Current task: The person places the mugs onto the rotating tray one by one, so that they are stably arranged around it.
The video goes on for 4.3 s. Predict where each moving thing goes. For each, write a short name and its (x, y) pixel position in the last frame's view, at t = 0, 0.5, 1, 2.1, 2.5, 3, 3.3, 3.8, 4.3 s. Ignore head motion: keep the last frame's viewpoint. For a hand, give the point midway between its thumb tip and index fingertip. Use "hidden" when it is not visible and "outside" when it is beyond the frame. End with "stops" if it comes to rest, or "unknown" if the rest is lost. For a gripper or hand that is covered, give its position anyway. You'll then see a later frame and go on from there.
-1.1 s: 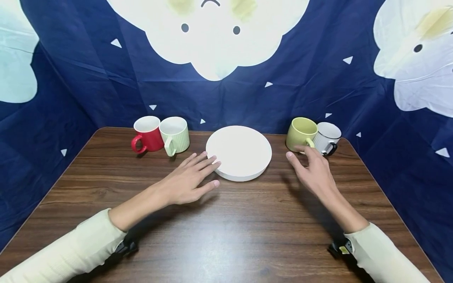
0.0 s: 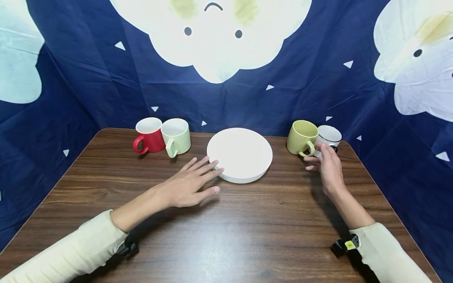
right hand: (314, 143) (309, 145) (303, 144) (295, 146) (297, 148) (292, 144) stops

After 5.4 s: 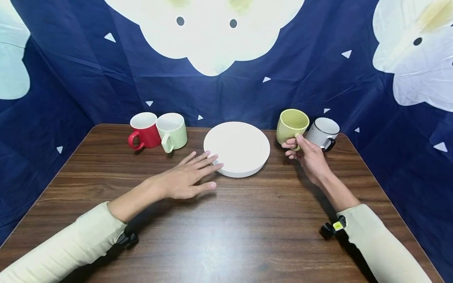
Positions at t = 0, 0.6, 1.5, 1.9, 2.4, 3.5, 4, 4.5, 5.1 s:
yellow-green mug: (292, 127) (295, 126) (291, 122) (288, 125) (282, 127) (261, 136) (259, 138) (256, 139) (252, 140)
right hand: (287, 139) (290, 138) (287, 135) (286, 137) (282, 139) (262, 144) (261, 146) (258, 152) (259, 148)

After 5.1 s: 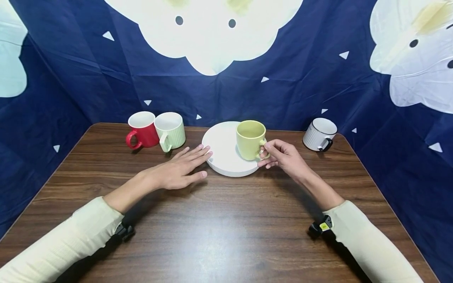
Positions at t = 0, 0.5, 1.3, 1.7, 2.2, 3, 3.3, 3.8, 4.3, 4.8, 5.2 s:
yellow-green mug: (251, 140) (254, 140) (244, 148) (240, 150) (237, 153) (237, 154) (233, 153) stops
right hand: (257, 148) (260, 147) (254, 152) (251, 154) (249, 157) (252, 154) (261, 151) (273, 150) (284, 149) (290, 150) (291, 151)

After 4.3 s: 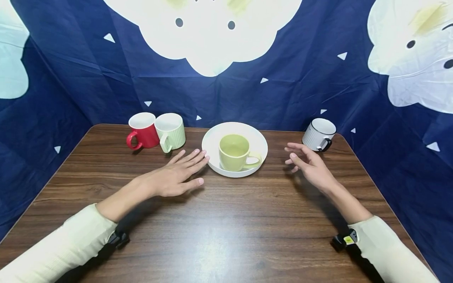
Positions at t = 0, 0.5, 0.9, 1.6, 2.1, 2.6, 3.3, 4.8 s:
right hand: (283, 149) (289, 150) (290, 151) (302, 150) (320, 146) (328, 144) (326, 144) (320, 140)

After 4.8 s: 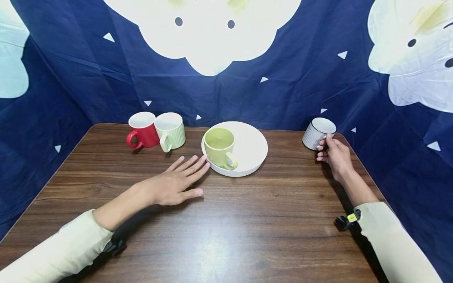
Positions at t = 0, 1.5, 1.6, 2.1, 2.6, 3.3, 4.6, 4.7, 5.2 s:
white mug with black rim: (319, 134) (317, 134) (317, 134) (316, 134) (315, 135) (313, 134) (299, 131) (298, 130) (295, 128)
right hand: (320, 139) (320, 139) (320, 139) (316, 140) (314, 140) (310, 141) (300, 139) (299, 139) (297, 137)

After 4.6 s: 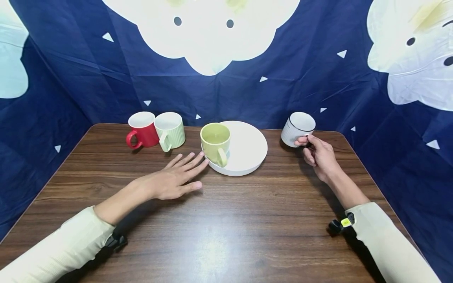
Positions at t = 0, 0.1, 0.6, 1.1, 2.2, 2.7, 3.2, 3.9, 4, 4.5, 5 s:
white mug with black rim: (298, 130) (297, 129) (294, 127) (286, 127) (278, 126) (274, 129) (268, 131) (259, 136) (257, 136) (250, 141) (243, 145)
right hand: (299, 138) (299, 138) (296, 136) (290, 138) (281, 138) (279, 139) (272, 141) (263, 145) (262, 146) (254, 150) (247, 155)

